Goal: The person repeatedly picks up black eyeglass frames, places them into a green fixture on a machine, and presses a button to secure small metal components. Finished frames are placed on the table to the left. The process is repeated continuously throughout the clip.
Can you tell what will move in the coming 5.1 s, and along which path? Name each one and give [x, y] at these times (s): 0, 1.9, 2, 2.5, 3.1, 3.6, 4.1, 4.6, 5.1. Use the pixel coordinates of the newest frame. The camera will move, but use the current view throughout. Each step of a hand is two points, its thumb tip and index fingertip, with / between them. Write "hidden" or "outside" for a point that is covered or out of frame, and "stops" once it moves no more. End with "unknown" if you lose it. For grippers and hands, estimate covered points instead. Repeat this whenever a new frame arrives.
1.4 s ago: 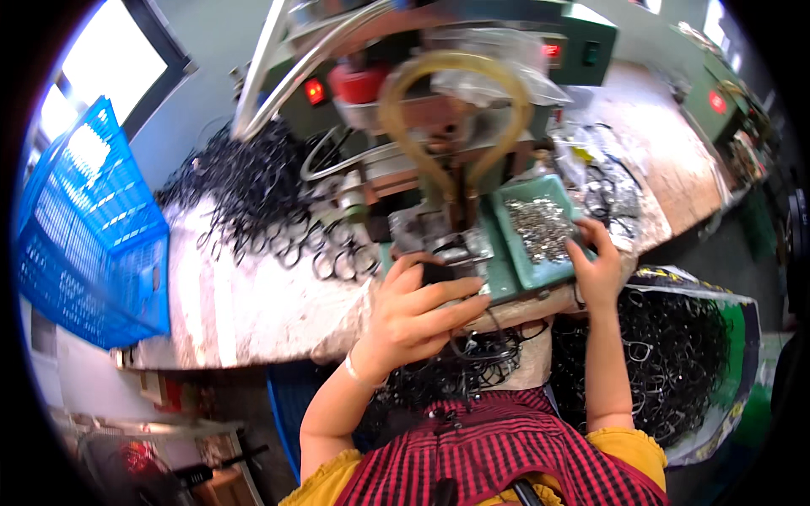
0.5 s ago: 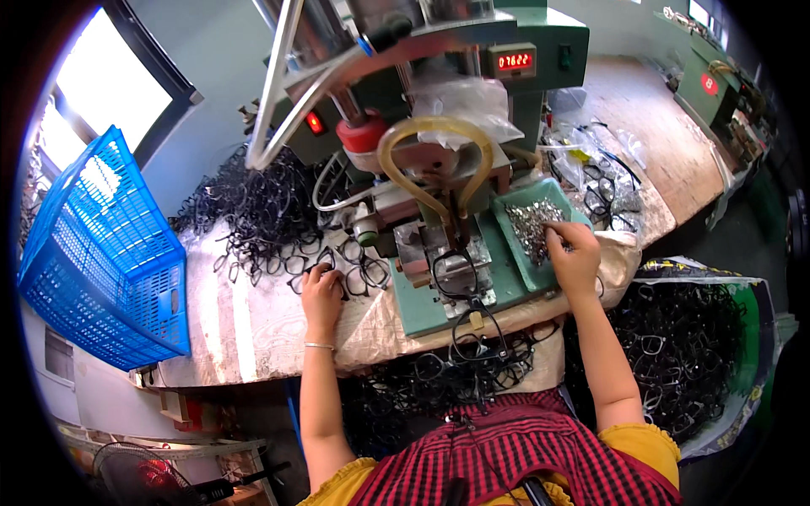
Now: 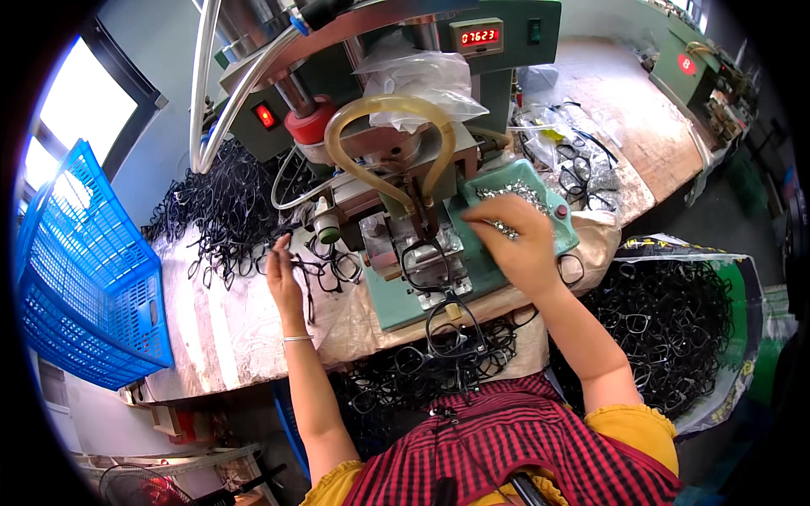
black eyeglass frame: [299, 272] [443, 298] [443, 298] [443, 298] hidden hidden hidden hidden hidden
black eyeglass frame: hidden [252, 271] [253, 274] [289, 287] [350, 357] [444, 303] stops
black eyeglass frame: hidden hidden hidden hidden [299, 302] [299, 302] [299, 302] [270, 304] [328, 295]
left hand: [282, 251]/[288, 243] [255, 261]/[252, 258] [259, 265]/[255, 259] [287, 280]/[280, 276] [367, 358]/[363, 351] [449, 310]/[455, 296] [228, 352]/[220, 343] [271, 309]/[267, 302] [319, 280]/[331, 283]
right hand: [478, 228]/[474, 217] [513, 207]/[512, 200] [524, 214]/[523, 206] [465, 228]/[466, 203] [438, 245]/[441, 202] [500, 224]/[501, 214] [550, 199]/[545, 189] [559, 231]/[559, 221] [446, 227]/[451, 200]

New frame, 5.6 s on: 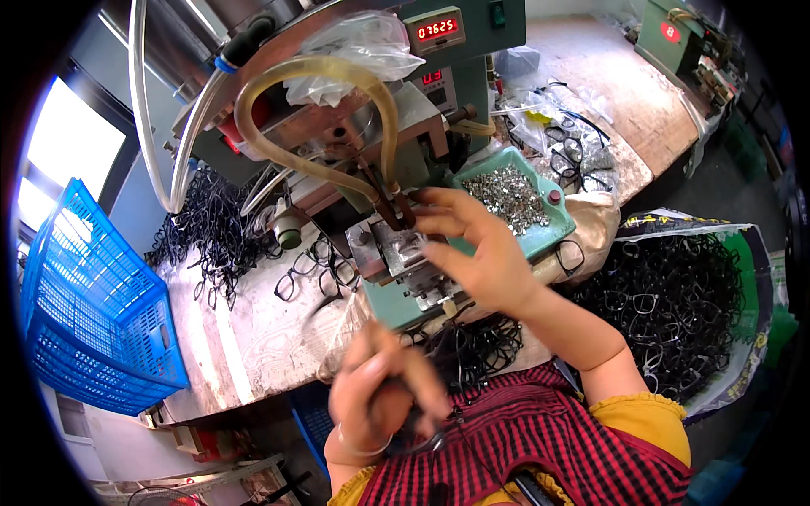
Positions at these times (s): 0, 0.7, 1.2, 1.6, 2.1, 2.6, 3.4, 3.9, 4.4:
black eyeglass frame: [386, 386] [430, 301] [433, 300] [433, 300] [433, 300] hidden hidden hidden hidden
black eyeglass frame: [295, 275] [295, 275] [295, 275] [266, 302] [300, 307] [422, 340] [434, 300] stops
black eyeglass frame: hidden hidden hidden hidden hidden hidden [326, 272] [309, 268] [294, 278]
left hand: [367, 349]/[393, 356] [397, 324]/[418, 325] [291, 273]/[284, 261] [275, 300]/[276, 303] [283, 296]/[304, 291] [407, 294]/[429, 308] [324, 280]/[330, 266] [306, 280]/[310, 270] [282, 274]/[285, 267]
right hand: [428, 244]/[421, 202] [481, 198]/[480, 196] [486, 181]/[486, 174] [536, 235]/[536, 226] [427, 232]/[436, 189] [477, 214]/[476, 190] [505, 201]/[507, 193] [502, 196]/[501, 187] [465, 219]/[461, 207]

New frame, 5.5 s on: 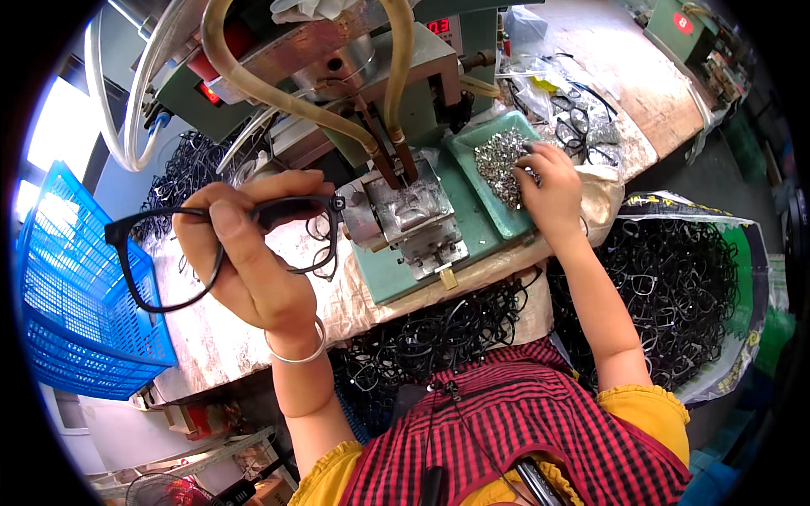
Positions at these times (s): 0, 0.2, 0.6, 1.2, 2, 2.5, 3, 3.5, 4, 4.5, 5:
black eyeglass frame: [225, 247] [226, 247] [243, 309] [430, 266] [430, 270] [430, 270] [430, 270] [430, 270] hidden hidden hidden
black eyeglass frame: hidden hidden hidden [324, 251] [324, 251] [324, 251] [324, 251] [255, 231] [433, 264] stops
bunch of black eyeglass frames: [430, 335] [430, 335] [430, 335] [430, 335] [421, 339] [375, 379] hidden hidden hidden hidden hidden
left hand: [210, 216]/[238, 192] [210, 227]/[243, 199] [214, 277]/[233, 247] [430, 245]/[453, 262] [522, 310]/[536, 301] [441, 396]/[423, 388] [300, 267]/[304, 251] [230, 243]/[237, 222] [434, 276]/[441, 263] [430, 294]/[423, 287] [409, 360]/[410, 328]
right hand: [525, 169]/[526, 163] [527, 150]/[522, 142] [417, 193]/[424, 162] [499, 170]/[499, 156] [533, 163]/[531, 152] [512, 168]/[509, 156] [525, 210]/[523, 197] [426, 191]/[435, 142] [487, 178]/[486, 157] [525, 158]/[525, 153] [518, 156]/[521, 150]

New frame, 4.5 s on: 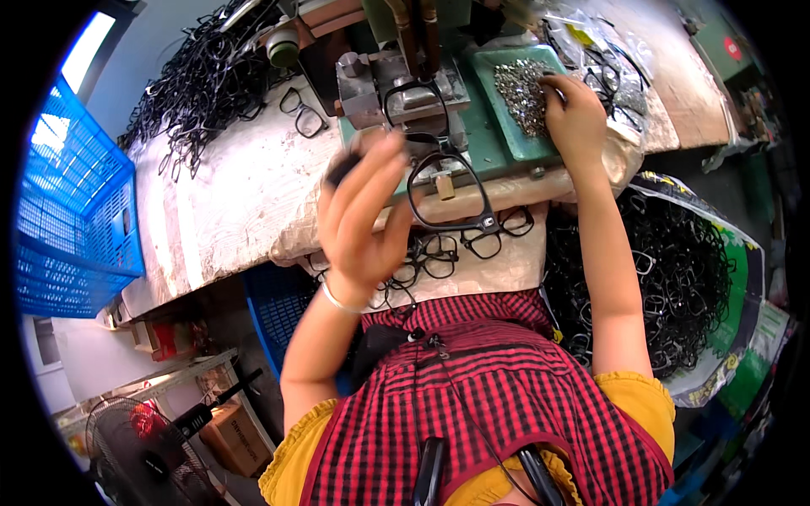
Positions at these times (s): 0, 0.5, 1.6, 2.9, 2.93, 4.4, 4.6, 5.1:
black eyeglass frame: [301, 113] [301, 113] [301, 113] [301, 119] [293, 128] [406, 180] [436, 172] [427, 167]
small bunch of black eyeglass frames: [411, 262] [384, 271] hidden hidden hidden hidden hidden hidden
left hand: [421, 198]/[416, 182] [382, 287]/[389, 251] [313, 132]/[308, 112] [291, 112]/[252, 109] [286, 117]/[249, 113] [402, 171]/[411, 157] [426, 180]/[445, 159] [433, 178]/[441, 159]
right hand: [548, 89]/[548, 84] [541, 85]/[544, 80] [436, 73]/[454, 30] [527, 83]/[533, 75] [528, 81]/[534, 74] [454, 88]/[451, 27] [568, 68]/[578, 47] [510, 189]/[515, 184]

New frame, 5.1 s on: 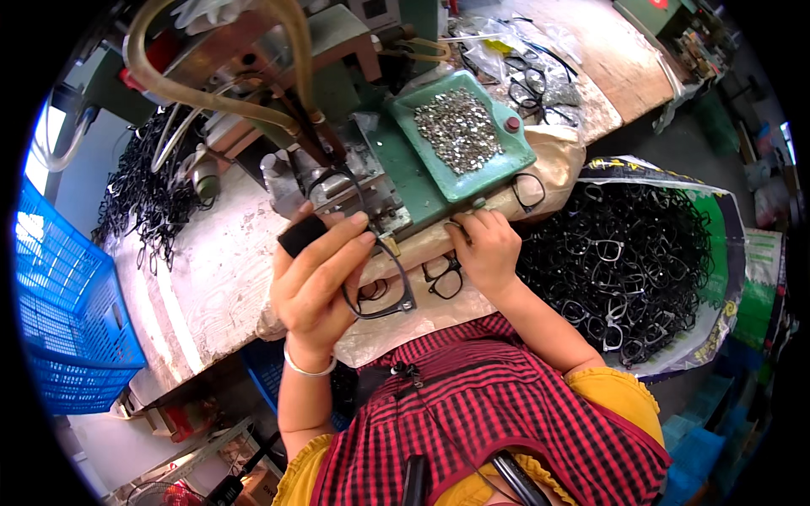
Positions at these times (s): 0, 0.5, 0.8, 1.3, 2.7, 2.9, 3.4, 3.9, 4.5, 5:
black eyeglass frame: hidden hidden [208, 209] [196, 273] [363, 233] [359, 238] [359, 238] [359, 238] hidden hidden
black eyeglass frame: hidden hidden hidden [291, 280] [291, 280] [291, 280] [291, 280] [261, 271] [232, 222] [359, 236]
left hand: [369, 251]/[368, 237] [210, 212]/[195, 204] [229, 215]/[222, 209] [173, 288]/[167, 270] [291, 249]/[329, 214] [239, 288]/[264, 253] [243, 272]/[239, 275] [249, 263]/[251, 256] [252, 248]/[252, 229] [370, 250]/[371, 233]
right hand: [456, 225]/[461, 219] [466, 194]/[465, 180] [515, 179]/[516, 169] [360, 148]/[366, 105] [418, 282]/[416, 278] [419, 279]/[419, 276] [466, 256]/[465, 243] [362, 142]/[369, 105] [380, 156]/[377, 120] [424, 118]/[426, 111]

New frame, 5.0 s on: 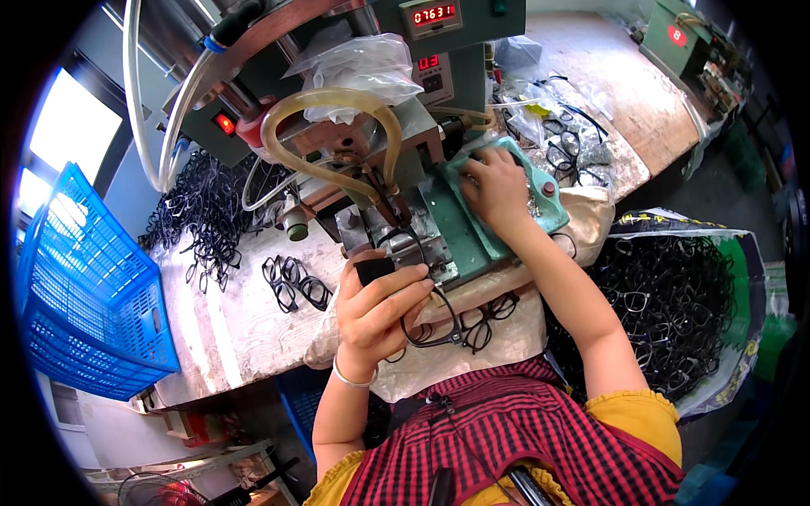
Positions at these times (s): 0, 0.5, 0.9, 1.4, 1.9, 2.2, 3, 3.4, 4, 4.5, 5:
black eyeglass frame: [278, 283] [278, 283] [277, 274] [265, 263] [280, 262] [378, 304] [420, 288] [420, 288] [420, 288] hidden hidden
black eyeglass frame: [301, 281] [301, 281] [301, 281] [301, 281] [301, 281] [301, 281] [301, 281] [301, 281] [304, 266] [247, 265] [422, 288]
left hand: [426, 298]/[429, 284] [246, 323]/[242, 318] [283, 286]/[274, 283] [281, 272]/[272, 280] [282, 250]/[273, 257] [390, 310]/[391, 299] [349, 333]/[333, 323] [290, 274]/[289, 272] [293, 263]/[292, 262] [251, 281]/[246, 254] [426, 297]/[431, 284]
right hand: [472, 183]/[474, 176] [530, 179]/[527, 172] [510, 190]/[510, 181] [429, 214]/[433, 182] [414, 238]/[418, 183] [517, 225]/[525, 213] [518, 181]/[516, 171] [483, 171]/[481, 162] [471, 214]/[466, 200] [408, 222]/[417, 179] [498, 200]/[503, 190]

